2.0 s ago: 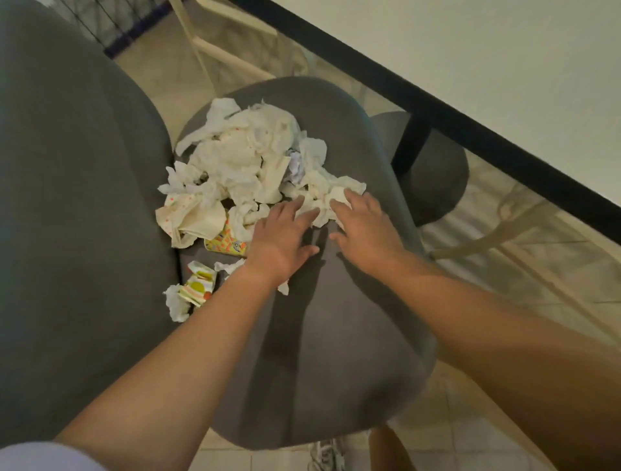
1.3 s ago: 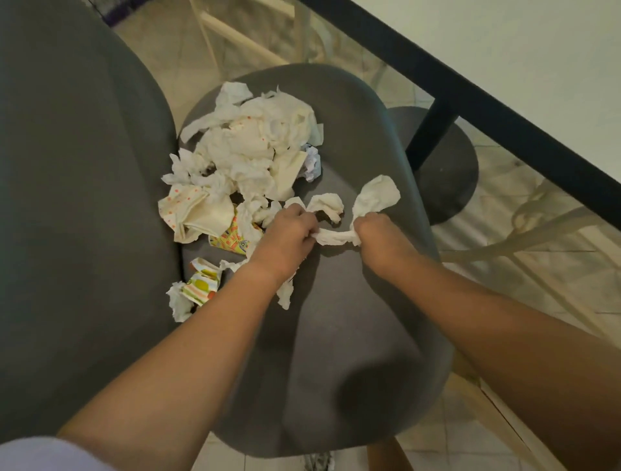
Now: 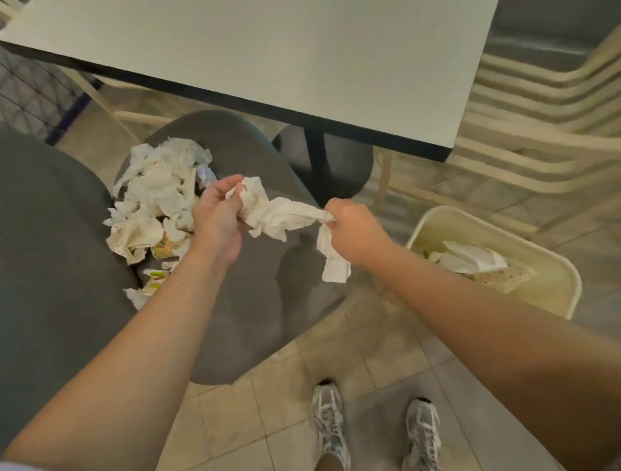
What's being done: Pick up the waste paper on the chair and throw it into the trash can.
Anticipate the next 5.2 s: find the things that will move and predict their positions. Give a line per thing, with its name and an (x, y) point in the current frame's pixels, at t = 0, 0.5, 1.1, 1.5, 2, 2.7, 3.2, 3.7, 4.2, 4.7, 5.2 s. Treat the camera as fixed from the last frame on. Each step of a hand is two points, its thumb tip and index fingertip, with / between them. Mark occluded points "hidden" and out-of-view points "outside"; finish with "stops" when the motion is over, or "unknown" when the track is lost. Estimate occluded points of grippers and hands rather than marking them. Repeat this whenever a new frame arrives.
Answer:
long white tissue: (293, 216) (482, 254) (481, 272) (466, 277) (465, 281) hidden hidden hidden hidden hidden hidden
ragged white tissue scrap: (202, 255) (202, 255) (202, 255) (202, 255) (202, 255) (202, 255) (202, 255) (209, 249) (213, 264) (230, 253) (373, 256)
small white tissue wad: (221, 202) (221, 202) (221, 202) (221, 202) (221, 202) (221, 202) (221, 202) (221, 202) (234, 237) (255, 236) (398, 254)
left hand: (242, 192)/(243, 178) (464, 219)/(470, 212) (470, 279)/(469, 283) (448, 285)/(447, 288) (455, 277)/(465, 275) (290, 253)/(294, 246) (210, 257)/(201, 237) (220, 252)/(210, 239) (209, 267)/(211, 257) (227, 256)/(232, 248) (372, 258)/(380, 247)
right hand: (337, 222)/(329, 219) (531, 263)/(503, 248) (518, 292)/(505, 283) (486, 301)/(473, 279) (483, 284)/(471, 273) (336, 237)/(328, 226) (228, 225)/(217, 212) (229, 216)/(204, 202) (236, 232)/(232, 229) (271, 231)/(259, 228) (412, 261)/(397, 243)

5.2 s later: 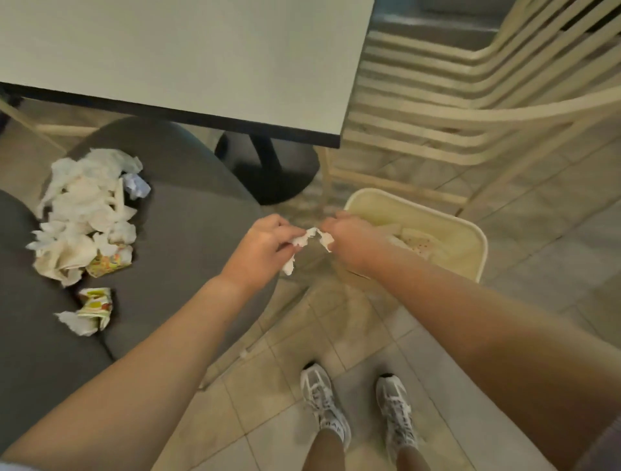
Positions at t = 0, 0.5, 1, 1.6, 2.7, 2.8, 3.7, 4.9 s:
ragged white tissue scrap: (297, 245) (418, 239) hidden hidden hidden hidden hidden hidden
small white tissue wad: (325, 239) (425, 238) hidden hidden hidden hidden hidden hidden
crushed green and white carton: (90, 311) (90, 311) (90, 311) (90, 311) (90, 311) (92, 300) (75, 299) (308, 234)
yellow patterned carton: (110, 261) (110, 261) (110, 261) (110, 261) (100, 260) (104, 264) (114, 272) (342, 216)
left hand: (295, 246)/(303, 235) (407, 244)/(417, 234) (370, 245)/(391, 235) (220, 250)/(214, 232) (101, 321)/(108, 289) (102, 315)/(109, 285) (80, 310)/(66, 292) (298, 249)/(306, 230)
right hand: (336, 244)/(323, 229) (449, 261)/(430, 243) (439, 253)/(420, 244) (239, 234)/(235, 207) (109, 266)/(94, 261) (116, 269)/(102, 267) (105, 265)/(102, 259) (352, 219)/(355, 204)

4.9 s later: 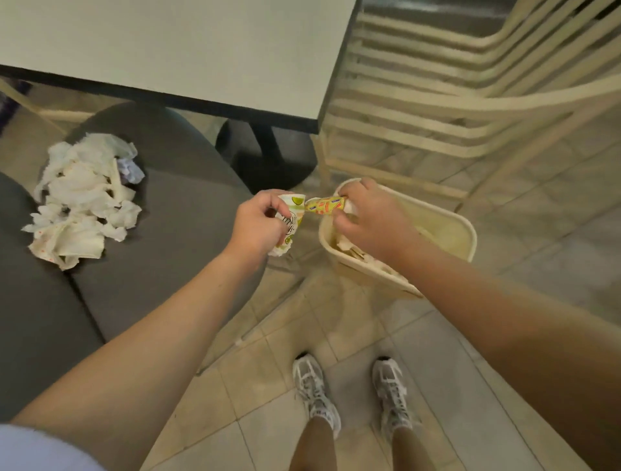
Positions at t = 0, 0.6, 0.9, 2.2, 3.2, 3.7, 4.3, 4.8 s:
crushed green and white carton: (289, 221) (383, 205) (371, 222) (332, 219) hidden hidden hidden hidden
yellow patterned carton: (327, 205) (395, 250) stops
crumpled white tissue: hidden hidden hidden (82, 168) (82, 168) (80, 184) (32, 193) (13, 206)
thin white tissue: (107, 150) (107, 150) (107, 150) (107, 150) (107, 150) (109, 153) (79, 178) (80, 186)
left hand: (281, 237)/(287, 218) (378, 240)/(397, 239) (389, 249)/(388, 243) (190, 214)/(186, 198) (40, 164)/(33, 150) (63, 186)/(70, 184) (25, 190)/(19, 193) (13, 189)/(20, 194)
right hand: (335, 208)/(340, 193) (429, 216)/(430, 223) (432, 225)/(425, 227) (208, 207)/(214, 178) (78, 164)/(74, 152) (104, 165)/(95, 162) (92, 178)/(82, 181) (92, 183)/(82, 183)

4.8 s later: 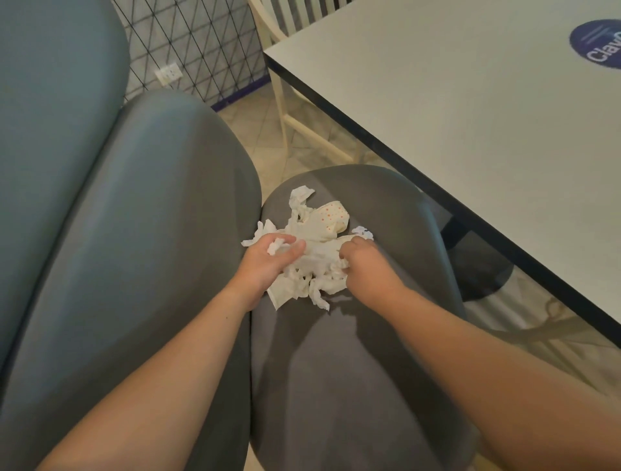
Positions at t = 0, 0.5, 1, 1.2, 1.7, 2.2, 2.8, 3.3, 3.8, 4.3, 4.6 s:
crumpled white tissue: (281, 247) (344, 296) outside outside outside hidden hidden hidden hidden hidden hidden
thin white tissue: (335, 253) (398, 335) outside outside outside hidden hidden hidden hidden hidden hidden
large bunch of white tissues: (312, 267) (312, 267) (312, 267) (312, 267) (312, 267) (312, 267) (312, 267) (312, 267) (327, 265) (321, 305) (308, 314)
folded cream napkin: (349, 253) (349, 253) (349, 253) (349, 253) (349, 253) (349, 253) (349, 253) (349, 253) (350, 271) (355, 313) (362, 331)
left hand: (302, 243)/(298, 245) (377, 322)/(356, 293) outside outside outside outside (348, 322)/(352, 290) (338, 273)/(334, 242) (325, 280)/(332, 269) (320, 304)/(322, 302) (307, 297)/(317, 302)
right hand: (357, 266)/(343, 255) (425, 347)/(410, 331) outside outside outside outside (404, 328)/(409, 292) (353, 260)/(358, 237) (357, 273)/(356, 261) (370, 312)/(361, 291) (378, 331)/(372, 303)

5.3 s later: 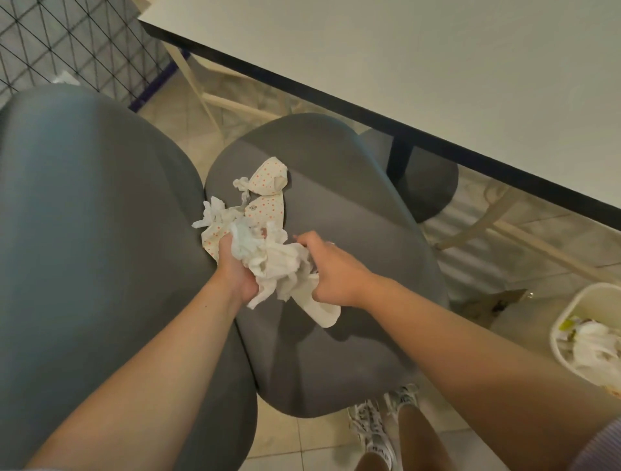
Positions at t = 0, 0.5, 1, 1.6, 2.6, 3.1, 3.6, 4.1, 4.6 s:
large bunch of white tissues: (270, 257) (255, 218) (264, 202) (274, 225) outside (592, 369) (570, 366) (600, 350) (600, 350)
folded cream napkin: (318, 301) (277, 315) (272, 309) (349, 239) outside outside outside outside outside
left hand: (239, 216)/(264, 236) (214, 198)/(246, 197) (238, 210)/(271, 198) (257, 202)/(272, 207) outside (597, 350)/(598, 347) (575, 352)/(570, 341) outside (480, 299)/(470, 285)
right hand: (318, 290)/(294, 245) (281, 309)/(270, 262) (281, 304)/(271, 286) (356, 239)/(362, 231) outside outside outside/(608, 358) outside (517, 312)/(510, 287)

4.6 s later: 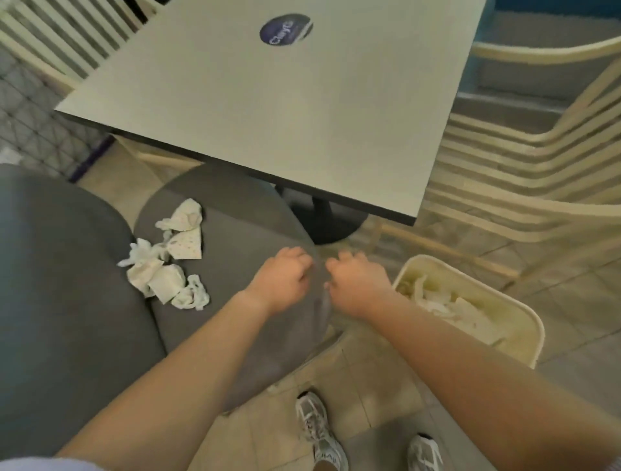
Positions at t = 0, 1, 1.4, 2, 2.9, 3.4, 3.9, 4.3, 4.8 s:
folded polka-dot paper: (157, 279) (157, 279) (169, 284) (186, 305) (192, 348) (189, 299) (277, 286) (412, 281) (462, 302)
twisted white tissue: (192, 293) (183, 301) (192, 309) (211, 315) (221, 324) (227, 288) (313, 283) (447, 301) hidden
left hand: (305, 276)/(308, 269) (159, 281)/(151, 256) (165, 289)/(161, 266) (162, 304)/(176, 281) (200, 335)/(204, 322) (187, 279)/(173, 278) (294, 265)/(283, 261) (424, 257)/(409, 251) (466, 314)/(463, 305)
right hand: (326, 279)/(330, 265) (185, 295)/(168, 289) (203, 300)/(179, 302) (214, 303)/(209, 305) (220, 307)/(216, 310) (229, 290)/(227, 285) (323, 291)/(317, 280) (469, 322)/(454, 307) (497, 350)/(489, 342)

